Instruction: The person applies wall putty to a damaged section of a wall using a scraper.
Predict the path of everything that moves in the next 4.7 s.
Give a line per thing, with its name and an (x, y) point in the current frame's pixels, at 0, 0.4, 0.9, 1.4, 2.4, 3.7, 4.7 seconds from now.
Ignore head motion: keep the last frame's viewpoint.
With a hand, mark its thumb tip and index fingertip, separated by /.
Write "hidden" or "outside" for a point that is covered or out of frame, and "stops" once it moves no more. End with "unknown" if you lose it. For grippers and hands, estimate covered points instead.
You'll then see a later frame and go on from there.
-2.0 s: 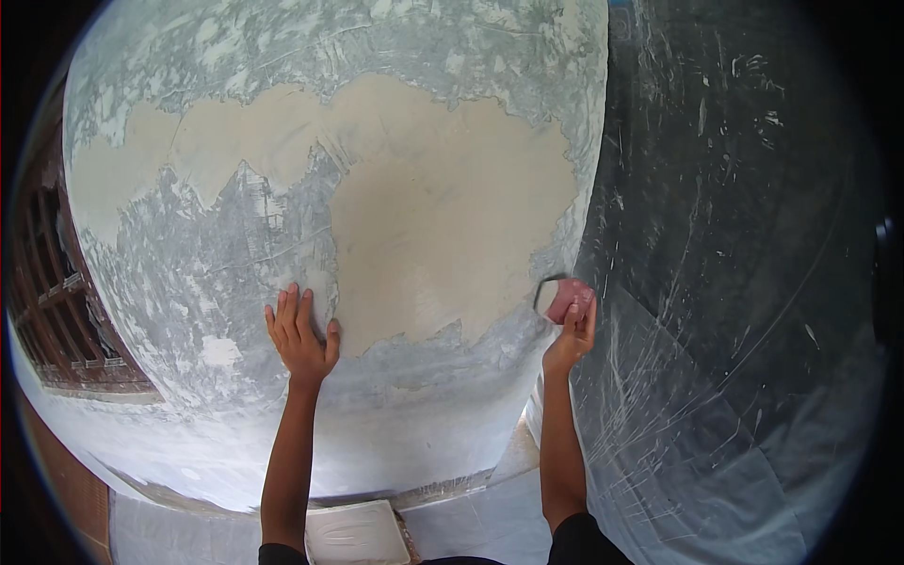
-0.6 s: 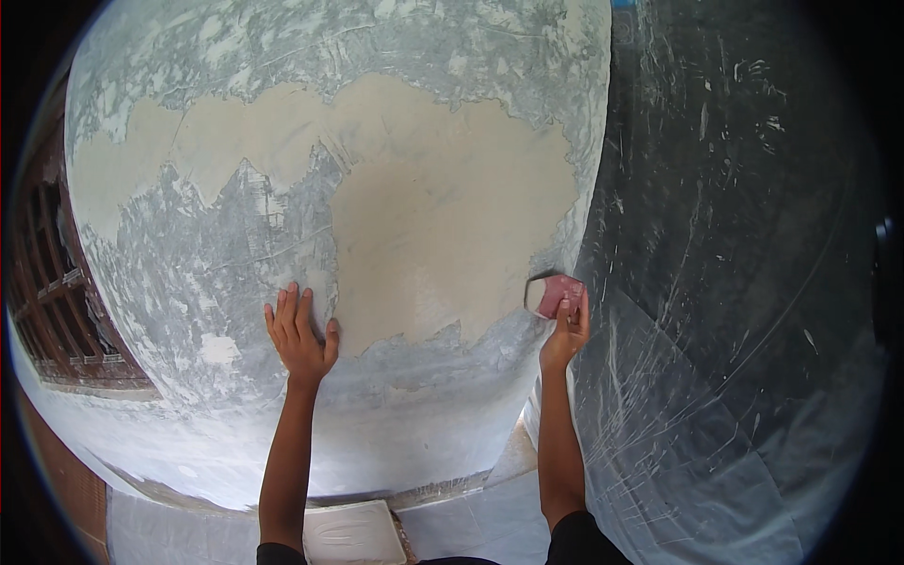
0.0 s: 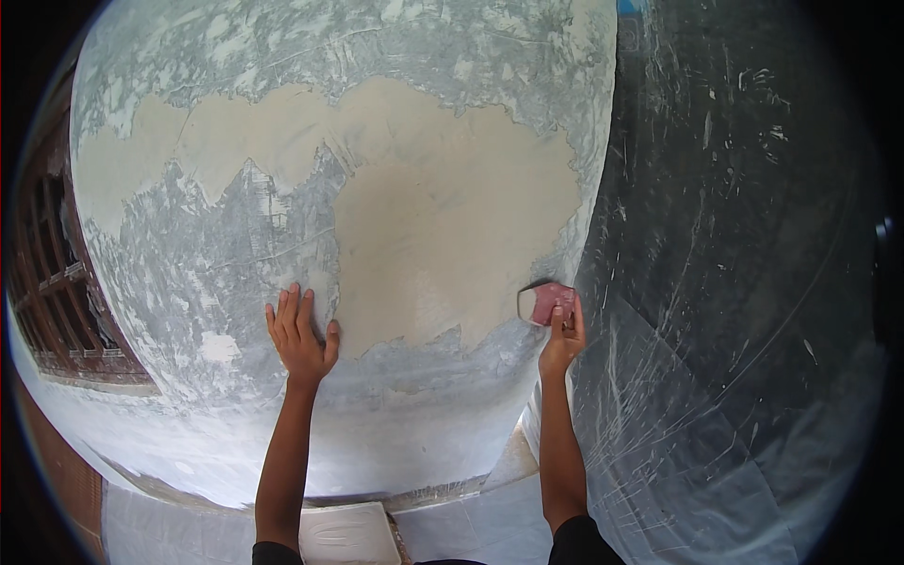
red plastic putty scraper: (547, 304) (564, 298) (567, 294) (567, 287) (558, 277) (545, 291) (524, 298)
right hand: (562, 308)/(578, 294) (570, 306)/(586, 294) (571, 300)/(586, 287) (573, 293)/(588, 278) (562, 284)/(575, 269) (551, 300)/(565, 287) (540, 304)/(554, 291)

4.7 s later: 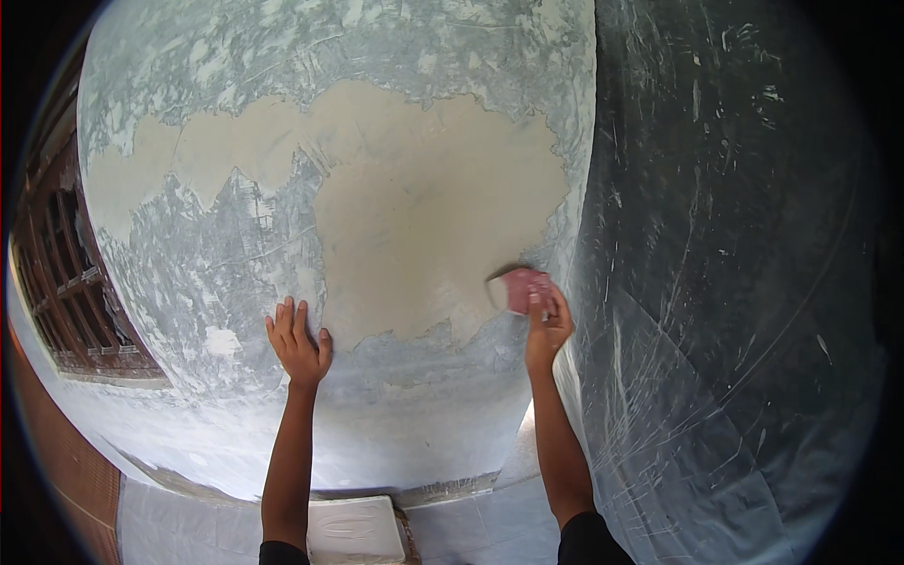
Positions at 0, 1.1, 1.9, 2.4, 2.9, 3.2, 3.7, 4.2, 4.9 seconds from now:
red plastic putty scraper: (520, 291) (515, 372) (385, 516) (369, 553) (358, 558) (355, 558) (358, 556) (372, 556) (322, 524)
right hand: (536, 297)/(551, 283) (522, 381)/(532, 375) (393, 514)/(397, 509) (378, 553)/(376, 547) (369, 557)/(362, 552) (364, 556)/(357, 551) (362, 549)/(358, 546) (373, 548)/(375, 548) (333, 524)/(334, 515)

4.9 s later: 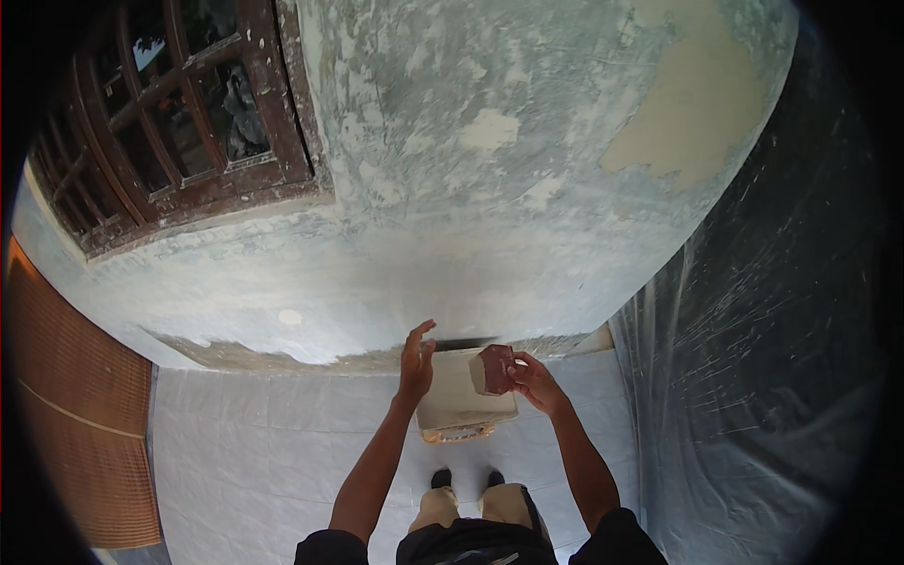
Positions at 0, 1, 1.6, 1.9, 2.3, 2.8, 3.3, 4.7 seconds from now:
red plastic putty scraper: (493, 370) (677, 230) (733, 163) (719, 168) (714, 169) (709, 174) (705, 200) (749, 158)
left hand: (432, 341)/(432, 324) (617, 180)/(610, 147) (616, 117)/(608, 83) (612, 116)/(602, 83) (611, 115)/(595, 81) (614, 118)/(594, 84) (610, 121)/(594, 87) (609, 124)/(594, 92)
right hand: (511, 367)/(506, 358) (687, 244)/(682, 232) (739, 189)/(743, 175) (722, 188)/(725, 175) (716, 185)/(719, 174) (712, 190)/(714, 178) (706, 216)/(710, 204) (753, 164)/(758, 158)

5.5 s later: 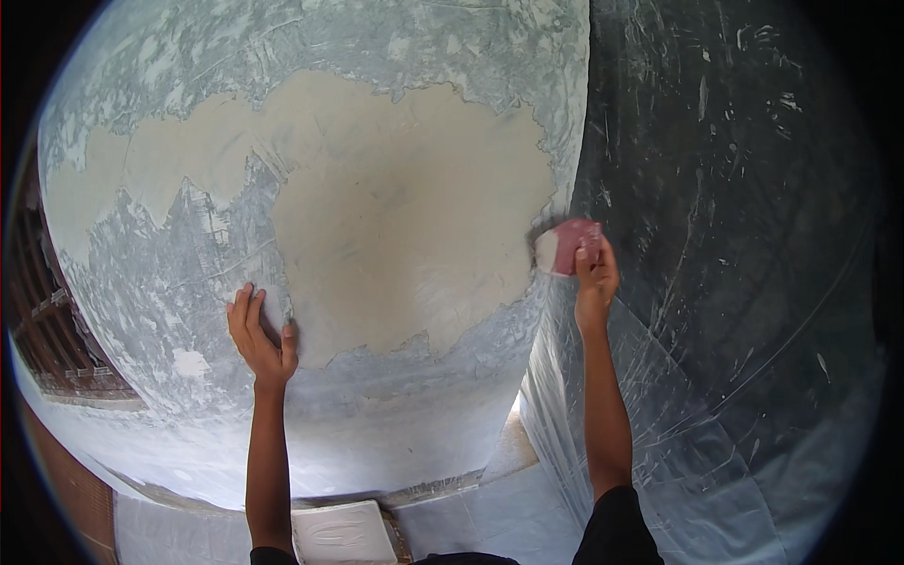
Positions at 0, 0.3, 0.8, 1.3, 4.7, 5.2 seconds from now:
red plastic putty scraper: (569, 246) (574, 234) (576, 238) (585, 235) (581, 241) (548, 240)
right hand: (579, 251)/(588, 230) (578, 242)/(590, 225) (579, 244)/(592, 228) (596, 241)/(608, 226) (591, 245)/(599, 228) (560, 244)/(567, 221)

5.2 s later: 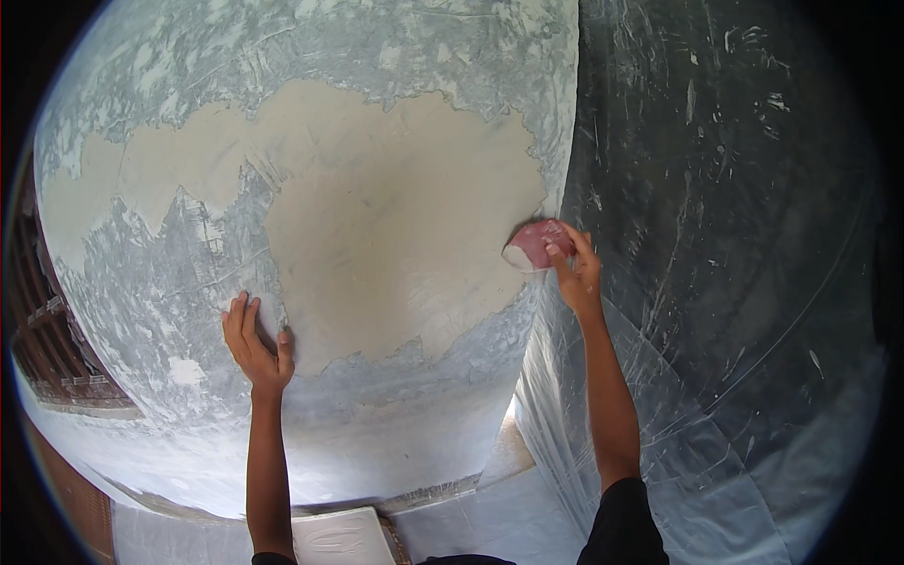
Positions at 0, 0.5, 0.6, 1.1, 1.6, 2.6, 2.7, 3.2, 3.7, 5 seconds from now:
red plastic putty scraper: (538, 244) (551, 241) (533, 246) (557, 249) (506, 285) (532, 291) (562, 270) (553, 269) (516, 292) (551, 264)
right hand: (550, 249)/(557, 225) (563, 242)/(572, 220) (543, 251)/(550, 227) (566, 252)/(576, 234) (521, 289)/(524, 270) (540, 297)/(549, 277) (567, 277)/(580, 260) (558, 277)/(570, 258) (531, 295)/(535, 275) (572, 263)/(581, 249)

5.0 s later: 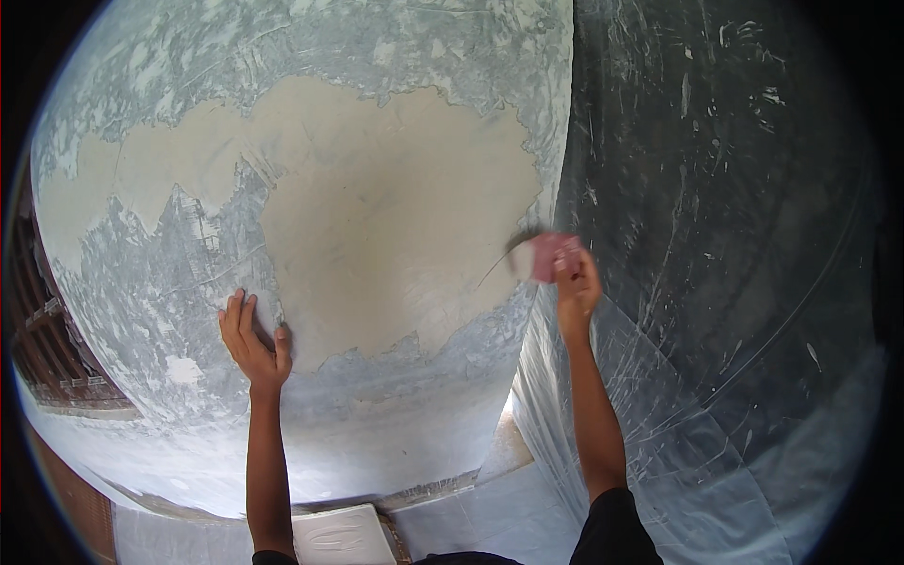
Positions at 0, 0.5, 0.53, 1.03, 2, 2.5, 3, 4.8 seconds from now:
red plastic putty scraper: (548, 258) (562, 265) (550, 274) (519, 292) (506, 294) (554, 267) (529, 283) (548, 252)
right hand: (569, 257)/(578, 244) (571, 272)/(579, 258) (559, 279)/(567, 264) (538, 289)/(547, 269) (519, 300)/(520, 280) (554, 275)/(564, 259) (536, 290)/(548, 270) (554, 258)/(569, 241)

